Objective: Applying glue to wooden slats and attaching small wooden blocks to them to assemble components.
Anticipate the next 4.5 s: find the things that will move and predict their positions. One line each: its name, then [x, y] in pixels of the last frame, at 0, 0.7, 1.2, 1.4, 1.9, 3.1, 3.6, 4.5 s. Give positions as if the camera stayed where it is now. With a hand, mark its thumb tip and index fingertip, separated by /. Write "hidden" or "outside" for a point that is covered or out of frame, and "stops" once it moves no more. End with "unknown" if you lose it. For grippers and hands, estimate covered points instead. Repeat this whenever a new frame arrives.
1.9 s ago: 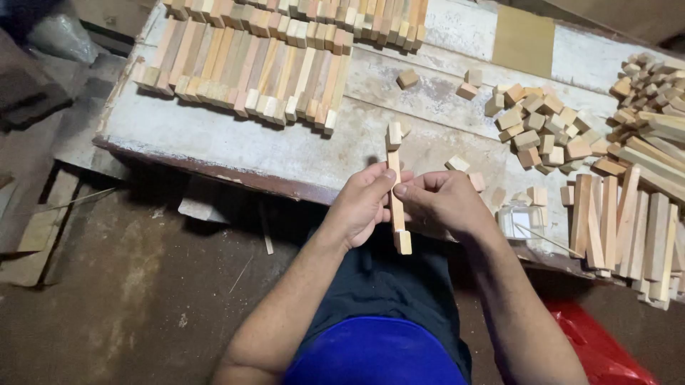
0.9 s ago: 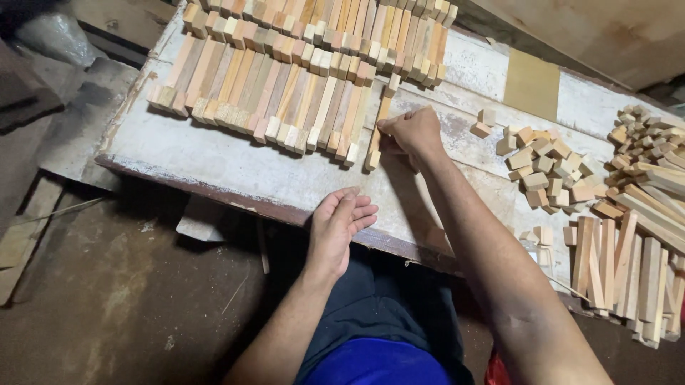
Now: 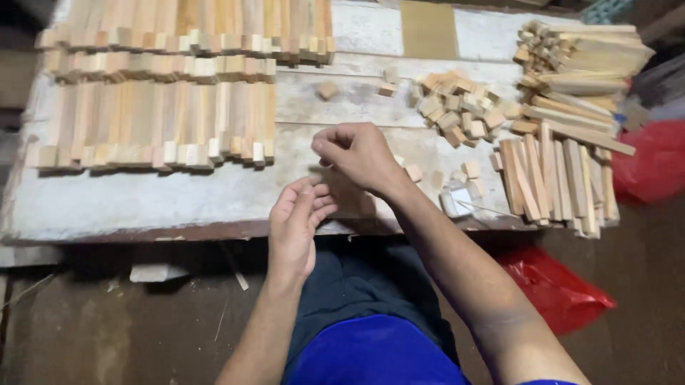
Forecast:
reddish wooden slat: [548, 160] [546, 149] [579, 148] [491, 195] [414, 223] [433, 235] [428, 235] [410, 201]
thin glue applicator stick: [488, 211] [488, 211] [488, 211] [487, 212] [483, 214] [480, 206] [484, 205] [451, 260]
left hand: [309, 188]/[318, 179] [456, 181]/[459, 173] [471, 180]/[469, 169] [483, 181]/[484, 182] [415, 204]/[424, 200] [438, 216]/[442, 208] [427, 210]/[439, 206] [407, 177]/[424, 173]
right hand: [314, 143]/[314, 144] [543, 166]/[553, 160] [576, 155]/[581, 147] [499, 196]/[496, 189] [492, 222]/[491, 217] [496, 216]/[491, 215] [501, 215]/[498, 214] [460, 268]/[460, 262]

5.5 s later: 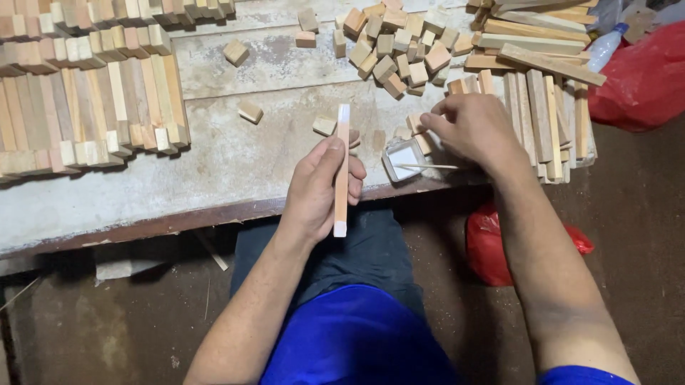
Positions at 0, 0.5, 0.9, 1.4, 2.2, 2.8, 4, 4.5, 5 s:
reddish wooden slat: [341, 171] [339, 186] [340, 175] [343, 180] [336, 231] [338, 237] [354, 239] stops
small light wooden block: [416, 123] [425, 100] [382, 156] [370, 166] [371, 181] [369, 183] [371, 172] [373, 174] [381, 177]
left hand: [339, 144]/[357, 136] [344, 159]/[350, 139] [348, 173]/[345, 141] [373, 191]/[354, 150] [353, 177]/[368, 185] [353, 180]/[368, 192] [359, 181]/[371, 198] [358, 182]/[369, 198] [361, 188]/[376, 199]
right hand: [424, 126]/[433, 126] [413, 116]/[424, 85] [379, 157]/[387, 139] [370, 166]/[381, 149] [376, 181]/[370, 161] [371, 176]/[358, 165] [376, 162]/[366, 169] [375, 168]/[368, 173] [391, 178]/[374, 170]

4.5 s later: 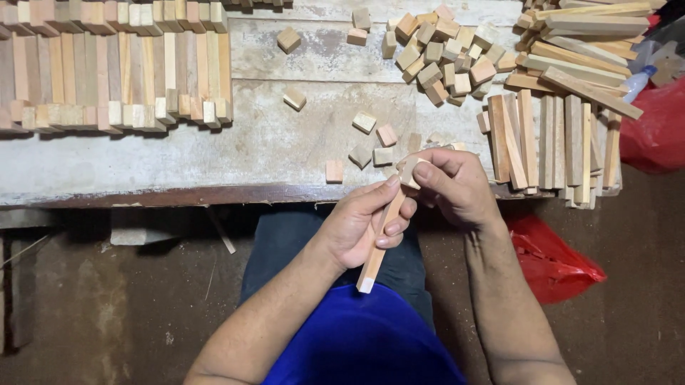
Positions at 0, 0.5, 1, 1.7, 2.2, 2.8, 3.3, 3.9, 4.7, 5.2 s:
reddish wooden slat: [384, 231] [382, 230] [385, 228] [382, 210] [349, 141] [315, 182] [338, 190] [354, 213] [349, 222] [352, 222]
small light wooden block: [413, 172] [417, 178] [415, 175] [405, 151] [417, 139] [329, 234] [336, 245] [356, 272] [345, 283] [350, 285]
small pinkish wooden block: [386, 135] [386, 135] [386, 135] [386, 135] [386, 135] [385, 132] [400, 133] [366, 158] [370, 168] [376, 167]
left hand: [399, 177]/[408, 194] [401, 184]/[413, 197] [395, 177]/[408, 195] [381, 169]/[412, 177] [323, 149]/[338, 165] [314, 155]/[316, 145] [339, 153]/[344, 139] [358, 166]/[369, 167] [360, 168]/[377, 178] [362, 170]/[382, 176]
right hand: [416, 167]/[406, 171] [428, 180]/[409, 171] [418, 177]/[400, 169] [399, 144]/[403, 159] [428, 133]/[403, 145] [403, 147]/[393, 129] [419, 156]/[413, 117] [371, 166]/[376, 134] [373, 170]/[361, 149] [381, 165]/[368, 155]

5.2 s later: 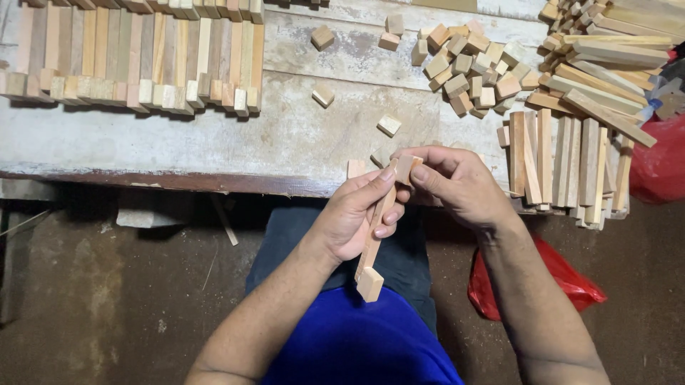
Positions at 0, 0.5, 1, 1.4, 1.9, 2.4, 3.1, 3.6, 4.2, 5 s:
reddish wooden slat: [377, 222] [377, 225] [381, 221] [377, 215] [330, 174] [260, 137] [159, 30] [70, 10] [89, 18] [95, 21]
small light wooden block: [370, 284] [371, 286] [377, 282] [376, 277] [347, 232] [300, 174] hidden hidden hidden [131, 17]
small pinkish wooden block: [408, 170] [410, 173] [405, 158] [387, 149] [307, 112] [186, 85] [71, 11] outside outside outside
left hand: [392, 172]/[409, 180] [395, 174]/[410, 183] [385, 163]/[409, 173] [378, 171]/[395, 174] [312, 134]/[331, 121] [240, 115]/[248, 114] [128, 120]/[144, 124] [109, 111]/[128, 112] [112, 109]/[128, 111] [131, 106]/[139, 107]
right hand: [412, 169]/[396, 158] [412, 170]/[398, 165] [404, 156]/[397, 166] [409, 138]/[387, 144] [328, 182]/[333, 185] [250, 143]/[264, 130] [172, 36]/[170, 29] [43, 20]/[95, 18] [78, 1]/[101, 11] [203, 69]/[213, 64]

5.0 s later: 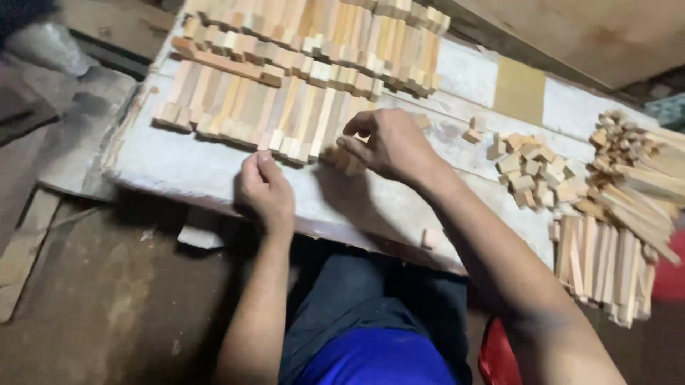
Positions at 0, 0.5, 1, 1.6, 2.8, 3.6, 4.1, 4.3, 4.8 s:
thin glue applicator stick: [545, 280] [545, 280] [545, 280] [545, 280] [541, 278] [555, 273] [571, 273] [542, 309] [537, 313]
pale greyish wooden slat: [640, 230] [640, 230] [640, 230] outside [474, 270] [497, 291] [500, 278] [498, 248] [491, 244]
left hand: [261, 156]/[265, 156] [431, 209]/[435, 202] [536, 231]/[538, 224] [581, 233]/[578, 228] [484, 257]/[482, 252] [512, 274]/[513, 269] [507, 259]/[514, 260] [505, 230]/[509, 230] [498, 229]/[501, 224]
right hand: [342, 142]/[344, 137] [492, 244]/[494, 235] [608, 240]/[613, 233] outside [547, 283]/[542, 283] [564, 282]/[558, 279] [581, 284]/[577, 280] [548, 315]/[551, 309] [536, 321]/[539, 313]

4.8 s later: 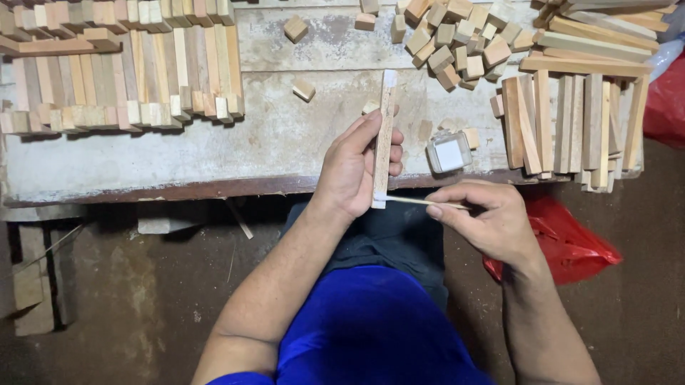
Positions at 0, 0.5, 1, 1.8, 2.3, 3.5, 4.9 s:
thin glue applicator stick: [420, 201] [473, 177] [481, 159] [481, 159] hidden hidden hidden
pale greyish wooden slat: [384, 139] [384, 141] [395, 153] [388, 151] [394, 138] [381, 197] [385, 203]
small tan wooden block: hidden hidden hidden [467, 58] [431, 120] [423, 145] [425, 153]
left hand: [381, 119]/[394, 112] [383, 118]/[397, 112] [402, 124]/[409, 131] [398, 121]/[405, 115] [404, 133]/[406, 101] [406, 146]/[419, 155] [412, 152]/[423, 164]
right hand: [426, 209]/[427, 201] [476, 189]/[479, 180] [493, 105]/[500, 96] [467, 70]/[472, 76] [434, 125]/[435, 129] [422, 152]/[416, 128] [429, 159]/[414, 138]

